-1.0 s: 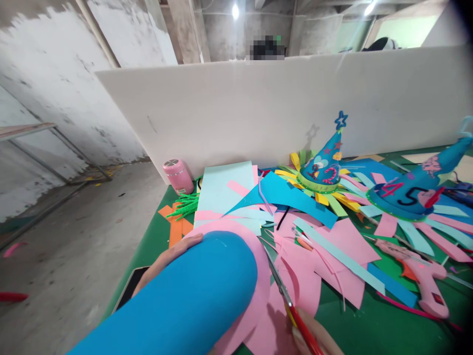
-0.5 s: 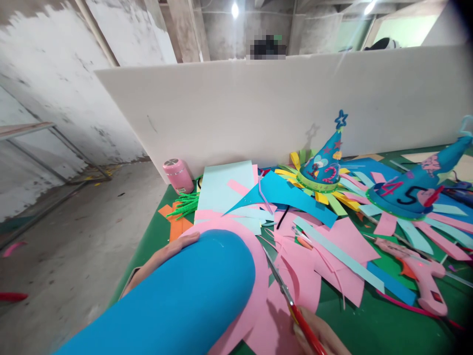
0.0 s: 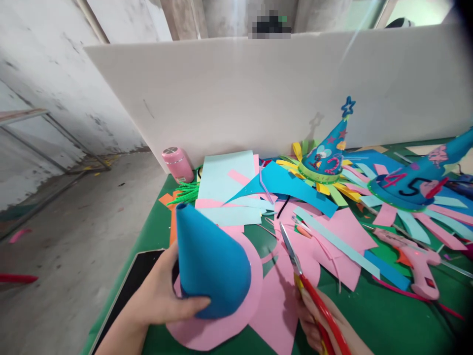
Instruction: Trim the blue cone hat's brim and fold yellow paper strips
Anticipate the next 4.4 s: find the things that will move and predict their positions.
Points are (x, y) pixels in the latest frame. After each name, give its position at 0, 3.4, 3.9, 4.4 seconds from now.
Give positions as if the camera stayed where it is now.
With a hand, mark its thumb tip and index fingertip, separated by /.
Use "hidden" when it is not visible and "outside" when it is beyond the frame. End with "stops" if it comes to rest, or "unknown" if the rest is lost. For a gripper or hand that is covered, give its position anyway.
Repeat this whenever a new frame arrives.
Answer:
blue cone hat with pink brim: (213, 271) (204, 268) (165, 285) (170, 266)
red and yellow scissors: (305, 283) (305, 288) (296, 289) (286, 290)
left hand: (206, 287)/(204, 237) (222, 274)/(184, 254) (191, 302)/(142, 243) (195, 277)/(136, 241)
right hand: (300, 289)/(292, 300) (305, 307)/(296, 297) unknown

